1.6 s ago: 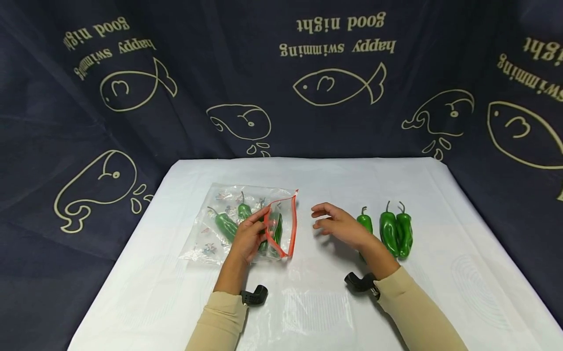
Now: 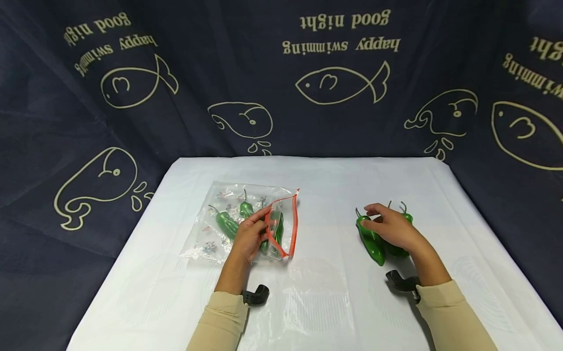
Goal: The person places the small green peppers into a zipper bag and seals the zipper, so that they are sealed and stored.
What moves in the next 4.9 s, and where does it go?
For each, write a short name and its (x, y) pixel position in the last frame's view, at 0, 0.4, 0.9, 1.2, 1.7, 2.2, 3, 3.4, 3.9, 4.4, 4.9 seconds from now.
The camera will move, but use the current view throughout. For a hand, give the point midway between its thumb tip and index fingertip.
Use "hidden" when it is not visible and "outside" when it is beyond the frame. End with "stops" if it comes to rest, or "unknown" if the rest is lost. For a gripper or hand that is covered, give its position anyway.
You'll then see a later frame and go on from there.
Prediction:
small green pepper: (369, 239) (368, 239) (359, 239) (358, 239) (356, 236) (340, 231) (297, 224) (291, 231) (289, 233) (288, 232) (282, 229)
right hand: (365, 216) (363, 220) (355, 225) (354, 227) (352, 222) (340, 216) (300, 212) (294, 219) stops

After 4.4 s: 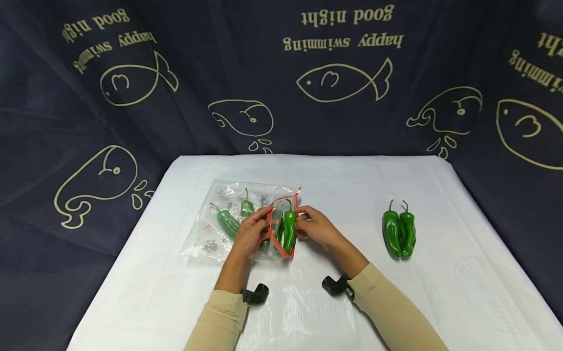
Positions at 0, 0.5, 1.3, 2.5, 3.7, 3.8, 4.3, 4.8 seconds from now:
small green pepper: (391, 234) (391, 234) (391, 234) (390, 235) (389, 234) (389, 234) (378, 230) (357, 225)
right hand: (295, 219) (292, 220) (304, 218) (389, 212) (386, 220) (386, 219) (379, 212) (359, 211)

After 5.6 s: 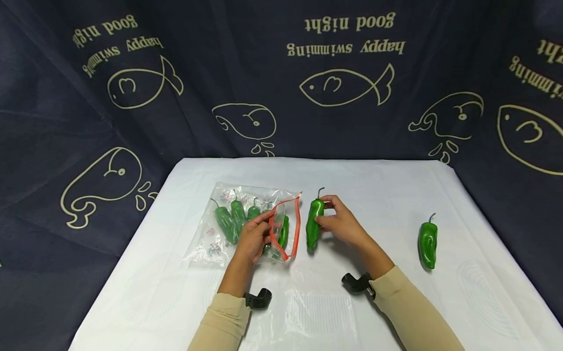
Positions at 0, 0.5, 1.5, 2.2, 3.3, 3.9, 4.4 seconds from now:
small green pepper: (314, 223) (295, 230) (280, 236) stops
right hand: (318, 210) (299, 216) (293, 222) (318, 225) (425, 215) (430, 225) (430, 230)

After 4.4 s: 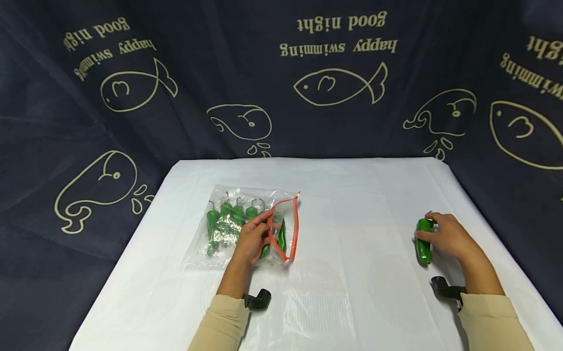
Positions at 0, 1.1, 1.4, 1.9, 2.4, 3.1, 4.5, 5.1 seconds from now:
small green pepper: (424, 241) (387, 231) (363, 221) (312, 223) (291, 232) (288, 236) (286, 232) (286, 232)
left hand: (272, 218) (272, 217) (272, 217) (272, 217) (272, 218) (274, 218) (296, 241) (301, 247)
right hand: (426, 227) (390, 216) (368, 208) (318, 210) (297, 219) (294, 227) (308, 210) (302, 202)

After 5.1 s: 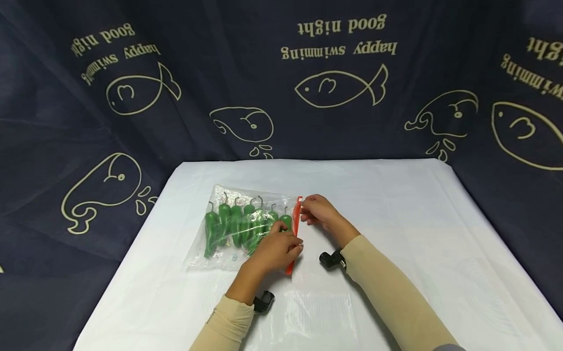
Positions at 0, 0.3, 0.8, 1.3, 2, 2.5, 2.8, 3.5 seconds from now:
left hand: (303, 248) (303, 248) (297, 225) (303, 186) (296, 194) (296, 196) (297, 196) (293, 184)
right hand: (303, 203) (299, 204) (301, 207) (301, 208) (301, 203) (299, 200) (300, 202) (299, 226)

